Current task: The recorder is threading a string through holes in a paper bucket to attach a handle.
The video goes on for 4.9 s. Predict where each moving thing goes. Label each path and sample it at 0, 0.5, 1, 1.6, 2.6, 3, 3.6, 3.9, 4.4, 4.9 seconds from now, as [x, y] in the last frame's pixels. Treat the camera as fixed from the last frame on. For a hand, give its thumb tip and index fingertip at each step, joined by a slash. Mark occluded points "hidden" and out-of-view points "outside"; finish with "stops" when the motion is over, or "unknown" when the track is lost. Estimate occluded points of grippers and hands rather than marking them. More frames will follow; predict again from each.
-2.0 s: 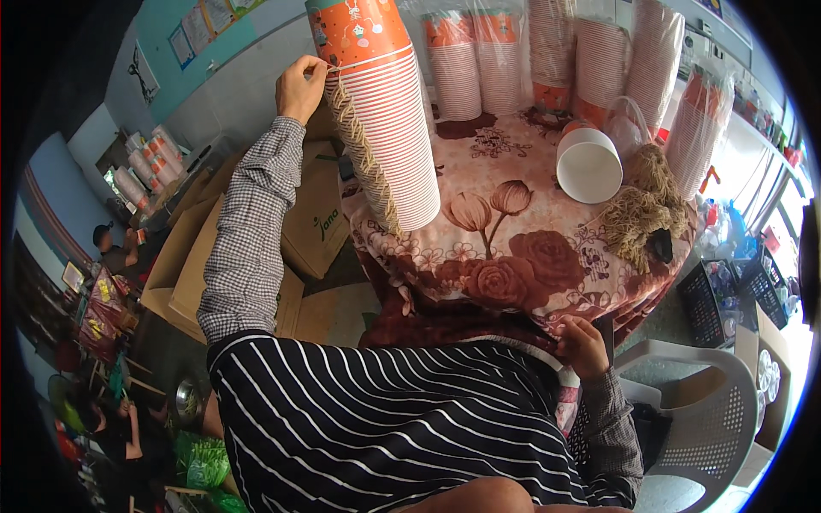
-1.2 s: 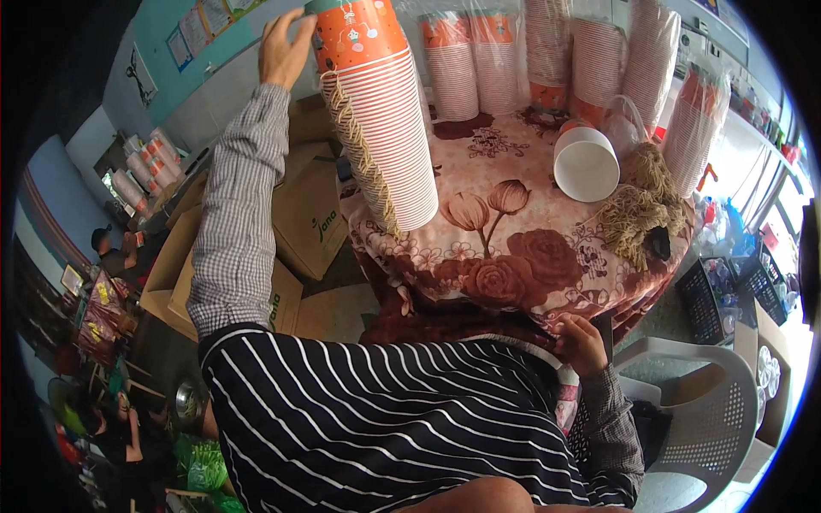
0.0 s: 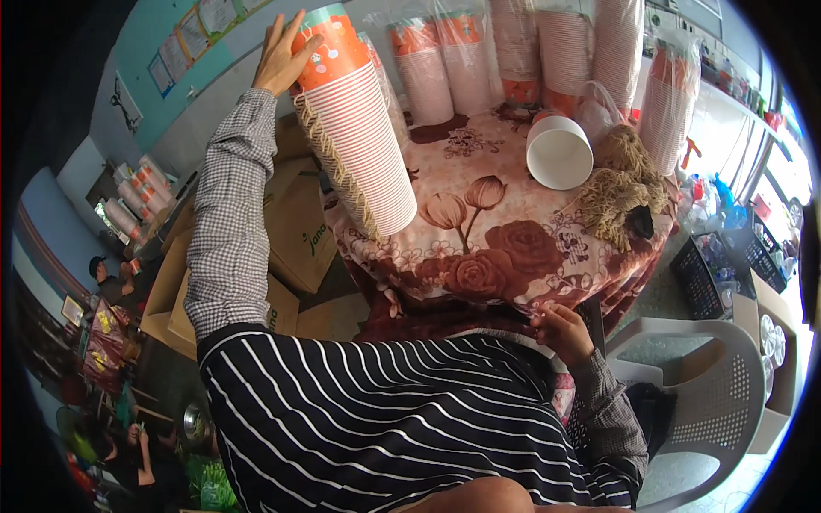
piece of tan twine: hidden hidden [577, 203] [569, 206] [553, 255] [557, 251] stops
left hand: [324, 41]/[305, 11] [409, 233]/[416, 218] [471, 235]/[474, 227] [486, 232]/[489, 232] [503, 297]/[502, 298] [524, 275]/[524, 270] [556, 134]/[560, 123] [556, 127]/[557, 119] stops
right hand: [551, 307]/[542, 307] [563, 297]/[556, 299] [579, 223]/[577, 220] [545, 231]/[545, 227] [517, 306]/[519, 300] [541, 287]/[541, 282] [572, 262]/[574, 260] stops

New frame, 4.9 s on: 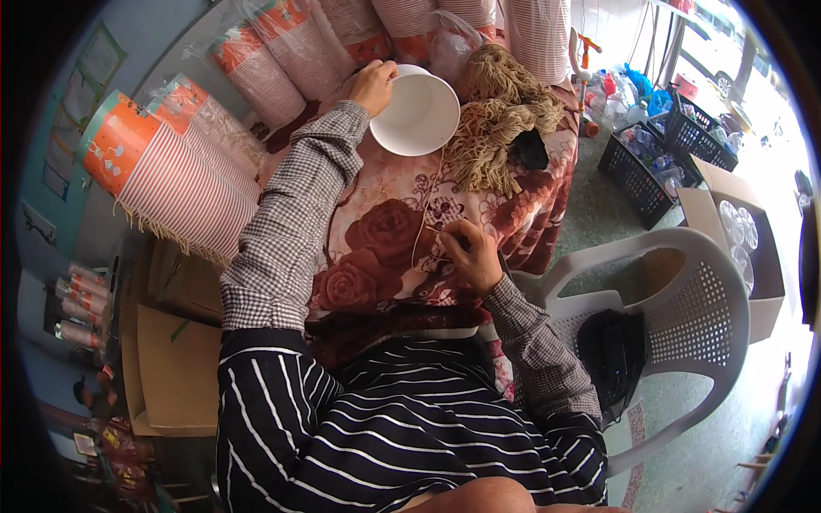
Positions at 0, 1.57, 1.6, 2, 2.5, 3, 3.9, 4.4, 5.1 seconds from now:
orange Halloween paper bucket: [414, 113] [417, 127] [417, 129] [410, 135] [317, 348] [329, 359] [322, 350] stops
piece of tan twine: [421, 226] [425, 224] [425, 227] [423, 227] [413, 245] [379, 303] [373, 322] [373, 329] [367, 334]
left hand: [391, 79]/[391, 73] [421, 190]/[426, 180] [417, 188]/[426, 174] [398, 187]/[403, 177] [290, 356]/[287, 341] [291, 335]/[298, 334] [328, 384]/[343, 389] [339, 383]/[338, 382] [331, 383]/[340, 382]
right hand: [446, 236]/[449, 231] [454, 231]/[456, 228] [453, 232]/[456, 229] [454, 234]/[455, 233] [441, 245]/[440, 249] [361, 342]/[362, 338] [360, 383]/[356, 380] stops

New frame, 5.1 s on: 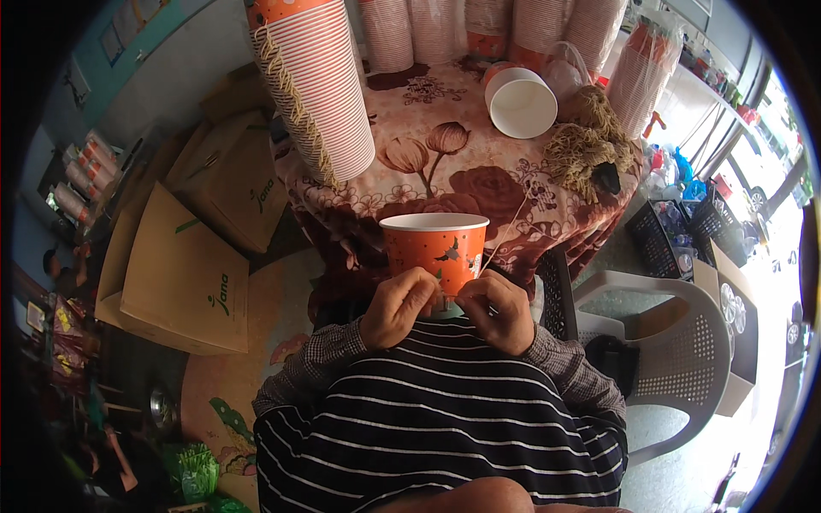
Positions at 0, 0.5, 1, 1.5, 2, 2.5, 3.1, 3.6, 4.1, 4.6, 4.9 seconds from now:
piece of tan twine: [495, 249] [496, 249] [496, 249] [496, 248] [497, 249] [498, 249] [517, 221] stops
left hand: [436, 289]/[438, 293] [442, 292]/[440, 305] [445, 300]/[440, 298] [440, 296]/[440, 293] [439, 296]/[440, 292] [439, 298]/[442, 290] [451, 234]/[453, 225] [457, 241]/[459, 235] stops
right hand: [464, 302]/[467, 295] [461, 302]/[464, 295] [461, 303]/[464, 295] [462, 303]/[465, 294] [464, 300]/[468, 292] [463, 299]/[466, 293] [481, 245]/[483, 234] [485, 257]/[490, 251] stops

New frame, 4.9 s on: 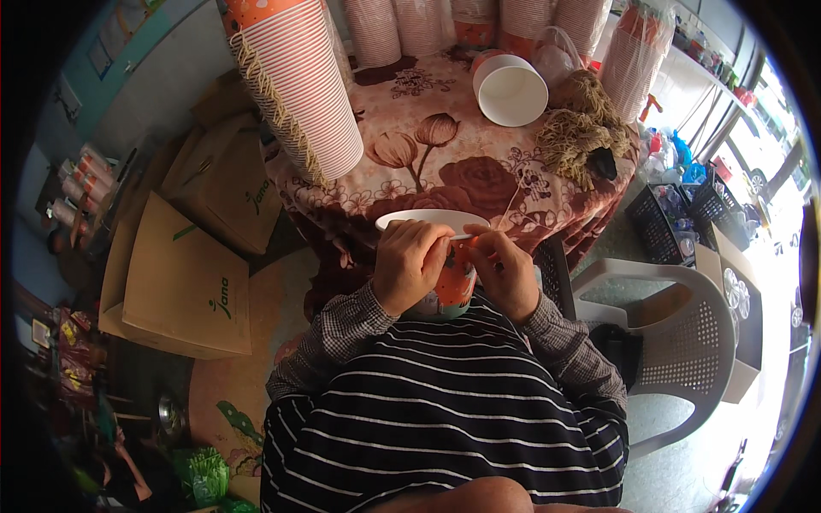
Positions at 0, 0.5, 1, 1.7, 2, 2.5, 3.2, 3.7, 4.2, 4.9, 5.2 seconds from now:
piece of tan twine: [504, 215] [504, 216] [499, 222] [505, 214] [504, 216] [500, 224] [471, 220] [454, 212] [450, 216] [462, 221] [478, 237]
left hand: [445, 237]/[450, 232] [460, 237]/[461, 222] [455, 243]/[464, 231] [451, 240]/[449, 230] [452, 239]/[451, 229] [449, 229]/[452, 219] [445, 222]/[452, 213] [445, 203]/[451, 188] [449, 225]/[445, 205] [455, 232]/[454, 221] [450, 226]/[452, 225]
right hand: [473, 253]/[478, 245] [467, 256]/[471, 248] [468, 256]/[467, 247] [473, 250]/[479, 232] [472, 253]/[476, 243] [465, 262]/[471, 253] [480, 220]/[482, 210] [447, 223]/[443, 217] [455, 219]/[454, 215] [463, 223]/[466, 215] [483, 248]/[484, 233]

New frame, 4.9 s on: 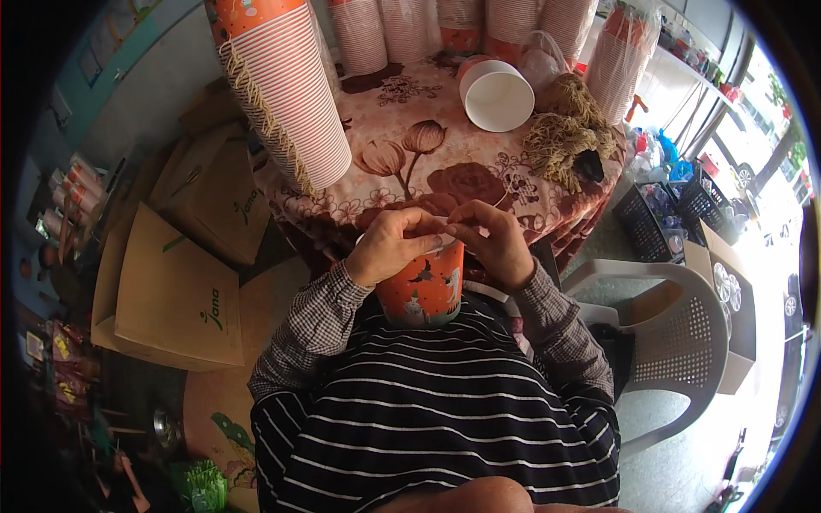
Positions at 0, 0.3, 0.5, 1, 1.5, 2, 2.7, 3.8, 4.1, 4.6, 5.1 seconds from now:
piece of tan twine: [452, 228] [468, 243] [470, 239] [463, 238] [463, 235] [466, 245] [463, 234] [452, 245] [455, 235] [449, 233] [450, 239]
left hand: [445, 239]/[443, 228] [440, 234]/[441, 232] [441, 231]/[443, 230] [449, 242]/[454, 237] [454, 248]/[457, 243] [453, 246]/[457, 242] [448, 247]/[449, 239] [448, 242]/[455, 230] [457, 247]/[462, 226] [450, 232]/[451, 214] [453, 244]/[459, 202]
right hand: [453, 230]/[456, 222] [473, 254]/[474, 240] [486, 243]/[486, 233] [475, 237]/[471, 227] [473, 226]/[470, 215] [469, 247]/[465, 231] [478, 230]/[481, 223] [460, 249]/[461, 241] [460, 242]/[463, 234] [452, 248]/[454, 242] [452, 242]/[453, 236]

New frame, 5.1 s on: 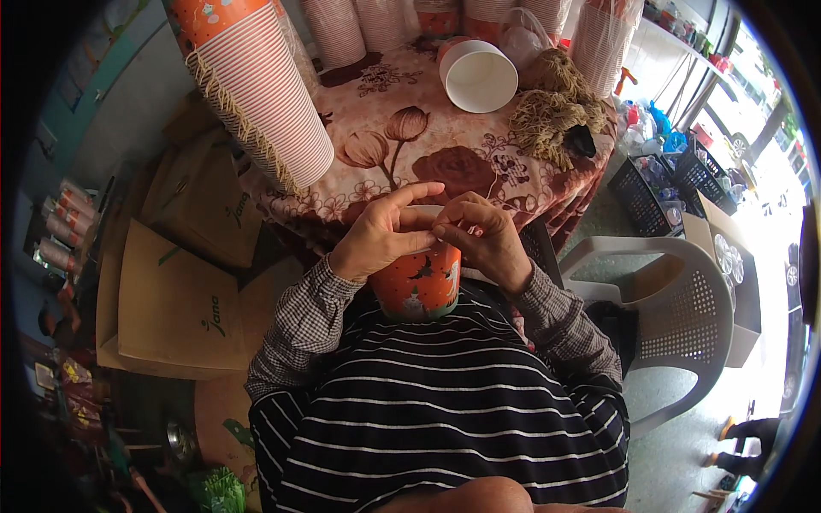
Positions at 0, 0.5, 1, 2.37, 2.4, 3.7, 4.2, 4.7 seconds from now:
left hand: [439, 235]/[443, 189] [441, 237]/[448, 199] [434, 227]/[441, 199] [439, 234]/[440, 225] [438, 235]/[440, 225] [434, 236]/[438, 229] [436, 229]/[440, 215] [439, 225]/[441, 209]
right hand: [439, 233]/[439, 226] [439, 231]/[441, 223] [450, 219]/[450, 214] [452, 236]/[453, 227] stops

